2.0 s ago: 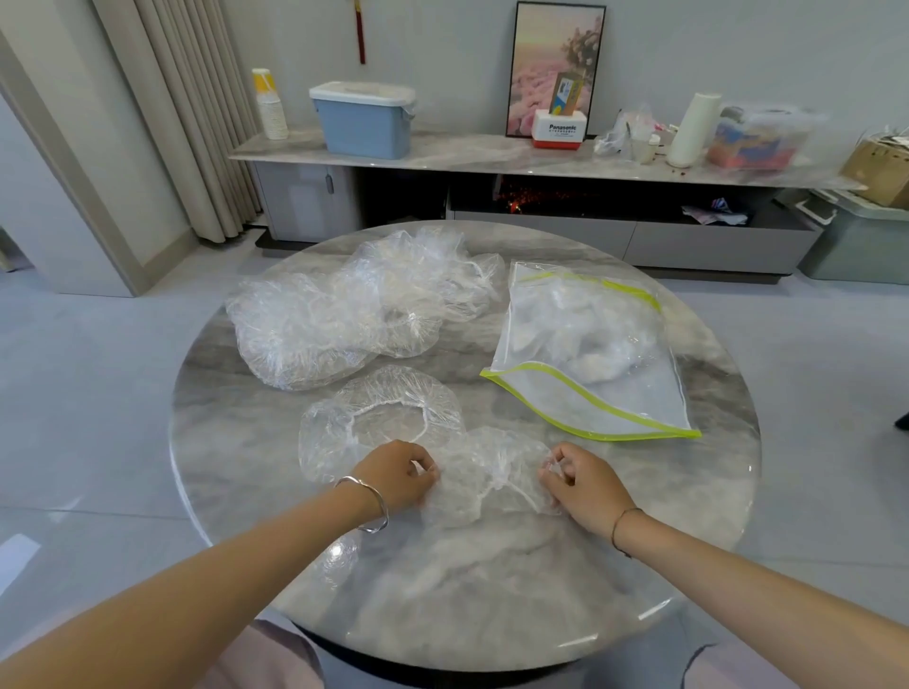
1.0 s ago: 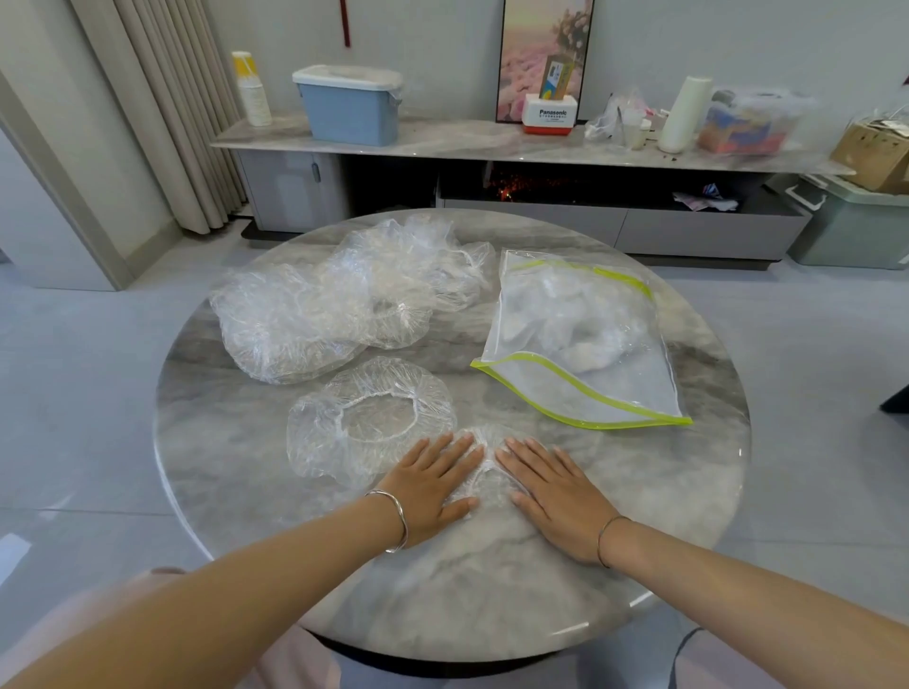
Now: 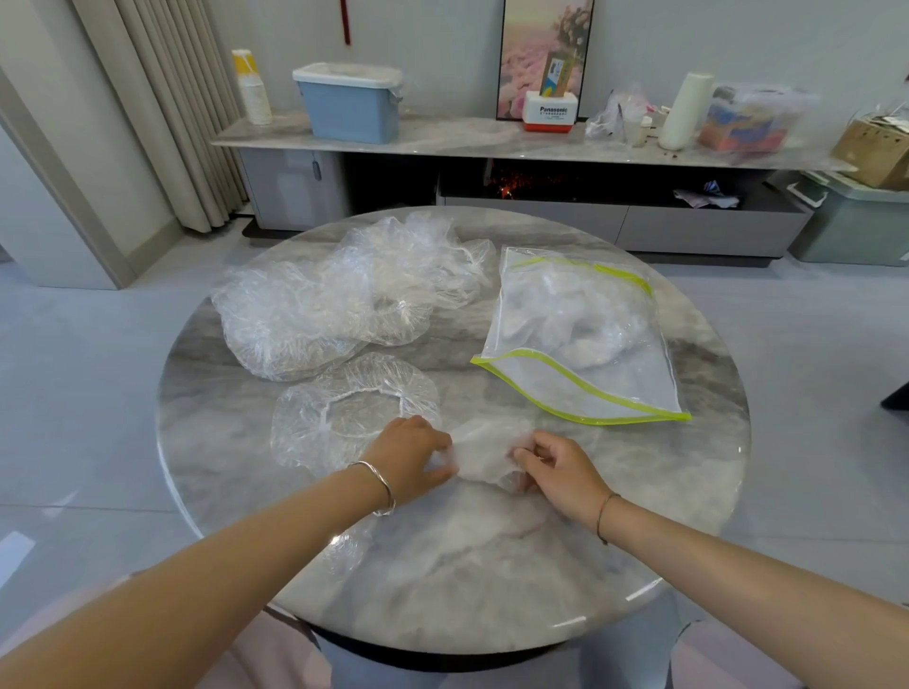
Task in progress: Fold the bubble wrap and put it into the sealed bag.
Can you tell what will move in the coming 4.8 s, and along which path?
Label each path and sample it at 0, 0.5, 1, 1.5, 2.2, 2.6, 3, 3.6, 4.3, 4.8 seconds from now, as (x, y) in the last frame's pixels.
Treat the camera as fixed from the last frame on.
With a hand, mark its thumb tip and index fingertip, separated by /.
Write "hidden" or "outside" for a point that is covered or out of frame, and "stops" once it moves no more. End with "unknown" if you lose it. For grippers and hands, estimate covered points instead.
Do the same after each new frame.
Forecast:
clear plastic wrap cover: (486, 455) (474, 462) (479, 464) (480, 456) (494, 474) (499, 474) (486, 466) (488, 464) (497, 468) (522, 431)
left hand: (458, 461)/(450, 449) (454, 464)/(441, 464) (476, 483)/(480, 446) (458, 447)/(463, 438) (438, 498)/(473, 471) (426, 506)/(464, 484) (462, 469)/(479, 454) (472, 486)/(484, 455) (494, 449)/(477, 460) (517, 418)/(510, 412)
right hand: (516, 453)/(515, 464) (498, 479)/(485, 464) (490, 493)/(478, 462) (504, 473)/(496, 458) (507, 463)/(527, 463) (541, 454)/(542, 448) (507, 491)/(489, 488) (493, 481)/(499, 478) (498, 455)/(507, 432) (524, 426)/(530, 406)

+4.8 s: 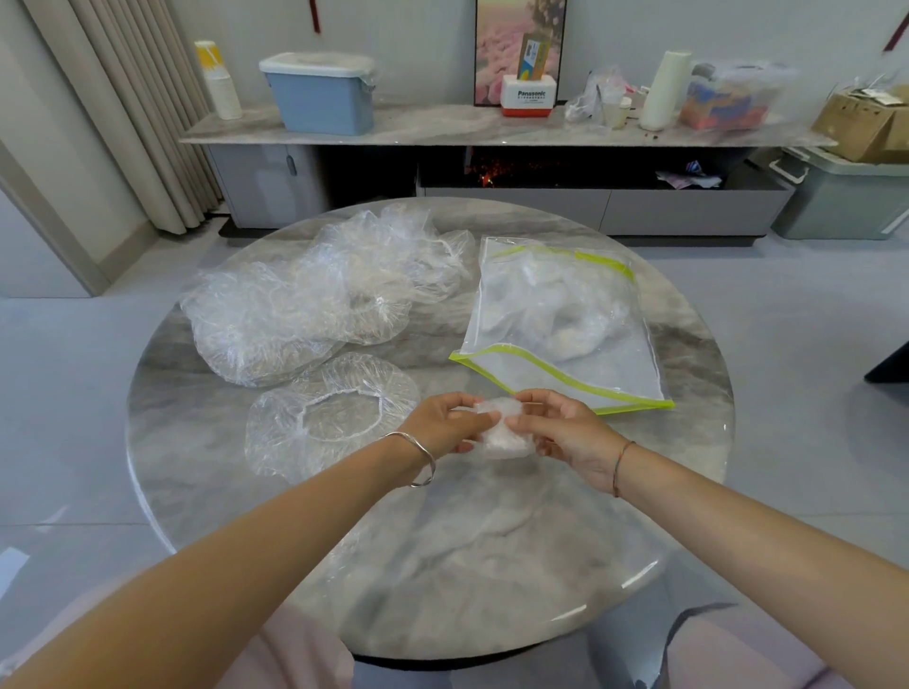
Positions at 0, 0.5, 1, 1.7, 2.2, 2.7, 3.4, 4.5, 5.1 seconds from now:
clear plastic wrap cover: (503, 428) (528, 386) hidden hidden hidden hidden hidden hidden hidden
clear plastic wrap cover: (331, 415) (331, 415) (331, 415) (331, 415) (315, 397) (418, 450) (446, 449) (443, 452) (443, 465)
left hand: (497, 414)/(490, 408) (497, 349)/(495, 301) (508, 284)/(514, 276) (503, 268)/(512, 274) (436, 400)/(403, 350) (443, 551)/(450, 466) (411, 446)/(426, 472) (433, 471)/(438, 419) (417, 449)/(423, 446)
right hand: (505, 422)/(510, 401) (542, 404)/(536, 389) (533, 362)/(514, 323) (508, 322)/(497, 301) (521, 421)/(508, 389) (512, 477)/(461, 447) (473, 462)/(491, 460) (481, 486)/(462, 430) (468, 531)/(442, 486)

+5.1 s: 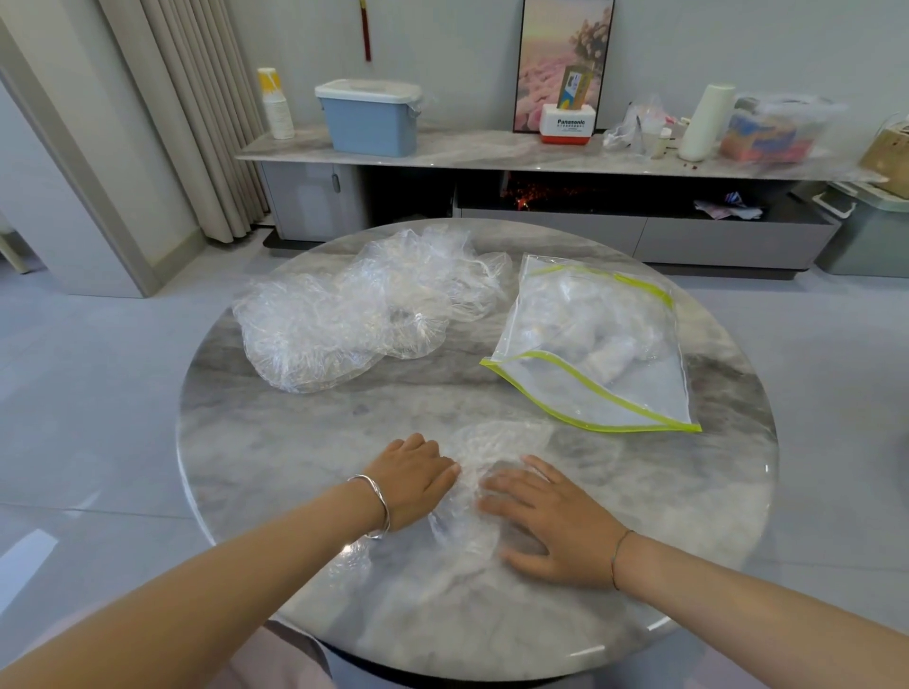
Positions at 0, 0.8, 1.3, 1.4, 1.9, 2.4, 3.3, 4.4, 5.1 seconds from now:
clear plastic wrap cover: (480, 483) (492, 473) (482, 473) (487, 474) (492, 474) (491, 489) (518, 488) (497, 495) (543, 415)
left hand: (455, 464)/(457, 463) (453, 474)/(422, 482) (471, 461)/(482, 439) (485, 477)/(482, 464) (452, 525)/(469, 495) (477, 475)/(456, 473) (488, 526)/(487, 493) (483, 485)/(467, 495) (508, 393)/(517, 335)
right hand: (500, 551)/(476, 503) (529, 462)/(532, 470) (505, 511)/(483, 465) (504, 516)/(482, 466) (515, 512)/(501, 497) (505, 484)/(527, 495) (548, 479)/(554, 469) (497, 482)/(512, 475) (559, 432)/(550, 418)

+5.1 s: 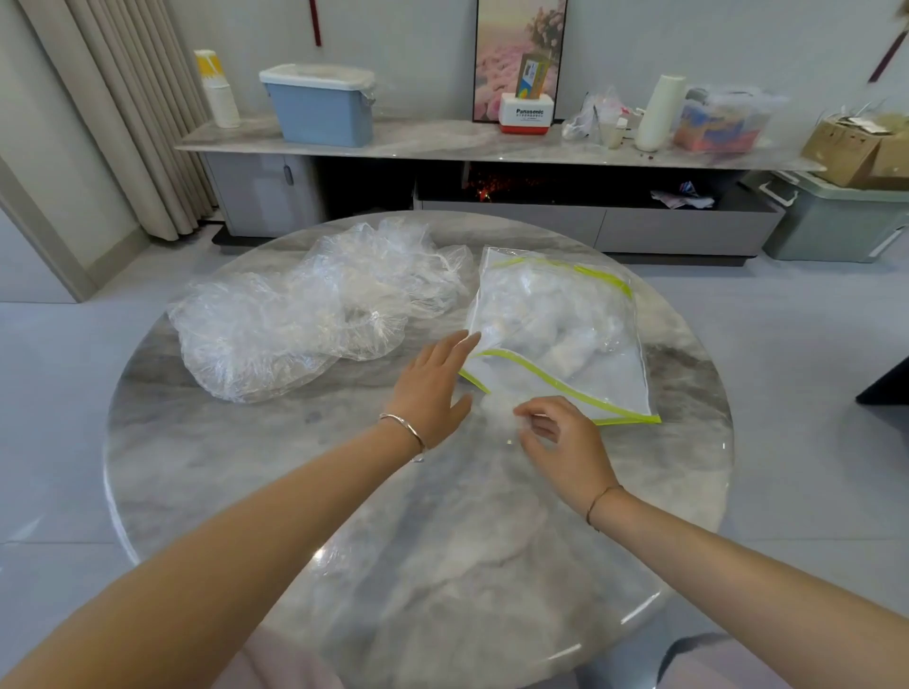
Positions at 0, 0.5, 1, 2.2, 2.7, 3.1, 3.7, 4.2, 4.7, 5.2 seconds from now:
clear plastic wrap cover: hidden hidden hidden (412, 464) (466, 460) (481, 469) (469, 478) (485, 479) (470, 471) (467, 457)
left hand: (469, 392)/(475, 332) (486, 326)/(491, 316) (463, 395)/(444, 328) (406, 486)/(405, 441) (445, 497)/(437, 423) (437, 464)/(437, 478) (412, 463)/(407, 471) (460, 489)/(475, 456) (433, 474)/(447, 446) (427, 509)/(446, 458)
right hand: (521, 430)/(512, 417) (514, 369)/(517, 351) (521, 391)/(523, 361) (459, 505)/(452, 523) (510, 498)/(511, 514) (531, 450)/(527, 469) (507, 455)/(522, 471) (514, 451)/(521, 463) (464, 561)/(459, 500) (488, 483)/(488, 492)

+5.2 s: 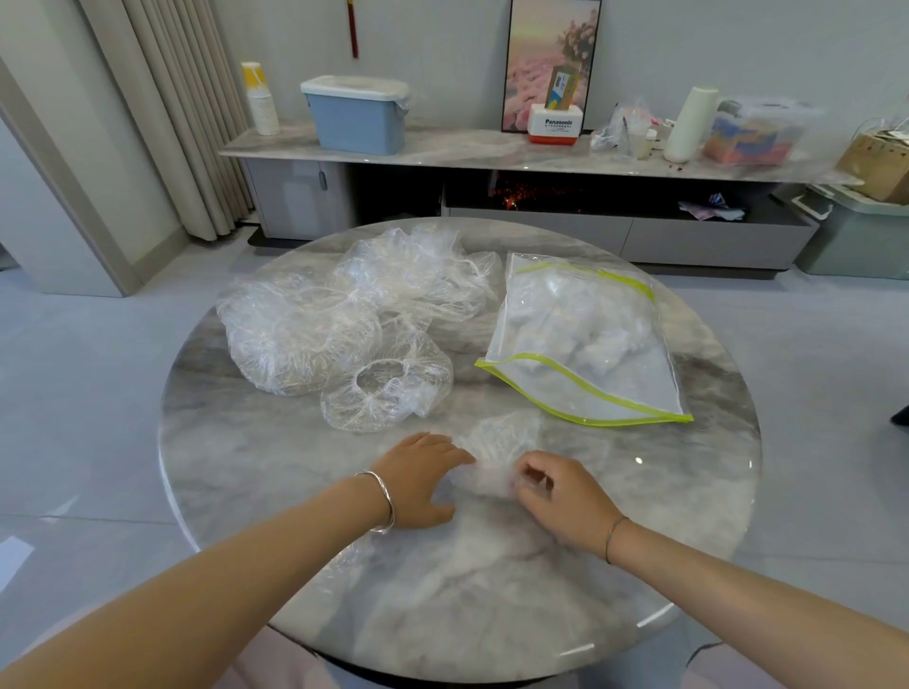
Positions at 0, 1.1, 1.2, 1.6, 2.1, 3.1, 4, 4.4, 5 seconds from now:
clear plastic wrap cover: (496, 455) (506, 482) (507, 481) (510, 477) (498, 490) (496, 473) (492, 483) (493, 475) (546, 404)
left hand: (456, 502)/(474, 456) (492, 536)/(503, 466) (498, 541)/(505, 468) (480, 517)/(483, 500) (480, 474)/(481, 452) (502, 494)/(488, 487) (481, 475)/(465, 480) (490, 468)/(479, 454) (512, 385)/(507, 328)
right hand: (516, 481)/(515, 489) (522, 506)/(507, 447) (511, 499)/(506, 453) (515, 523)/(515, 494) (512, 485)/(527, 491) (540, 452)/(532, 451) (500, 486)/(511, 470) (500, 482)/(510, 469) (570, 436)/(558, 402)

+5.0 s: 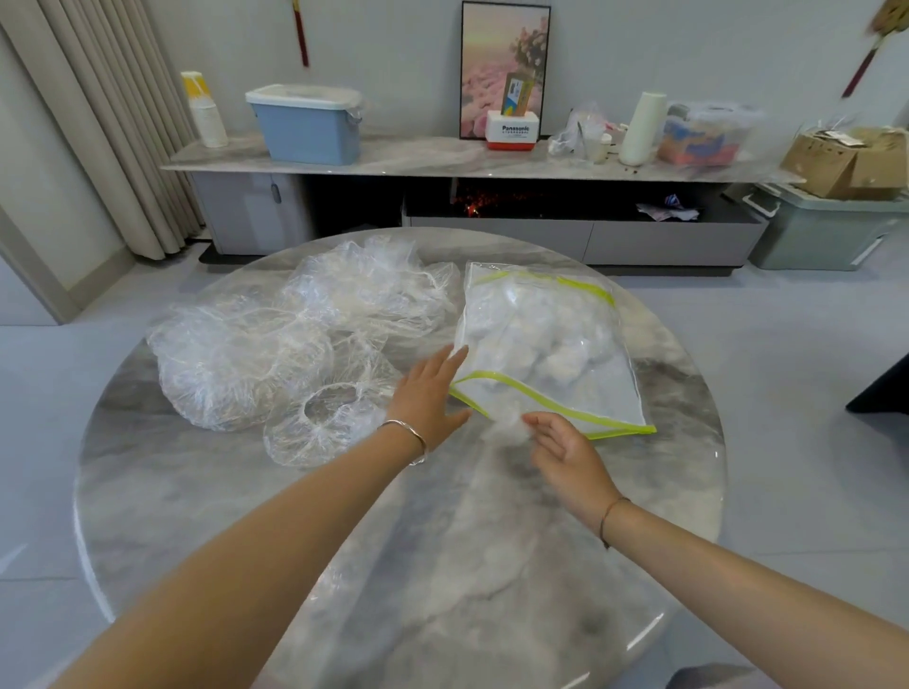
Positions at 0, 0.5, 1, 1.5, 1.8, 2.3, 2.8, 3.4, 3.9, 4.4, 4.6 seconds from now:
clear plastic wrap cover: (330, 412) (330, 412) (330, 412) (328, 418) (402, 490) (426, 498) (434, 505) (443, 517) (407, 539) (417, 528) (417, 514)
clear zip bag with green trim: (548, 352) (556, 353) (546, 354) (533, 362) stops
left hand: (471, 404)/(463, 344) (482, 303)/(485, 310) (476, 313)/(480, 300) (399, 477)/(369, 427) (436, 555)/(429, 464) (383, 549)/(397, 489) (370, 495)/(356, 512) (427, 551)/(441, 477) (400, 517)/(415, 493) (394, 509)/(414, 491) (358, 520)/(409, 496)
right hand: (533, 456)/(519, 421) (481, 361)/(475, 345) (490, 375)/(484, 353) (482, 497)/(477, 438) (473, 562)/(435, 479) (488, 514)/(482, 516) (505, 494)/(519, 497) (488, 531)/(462, 473) (446, 607)/(423, 537) (439, 600)/(408, 549) (442, 545)/(427, 546)

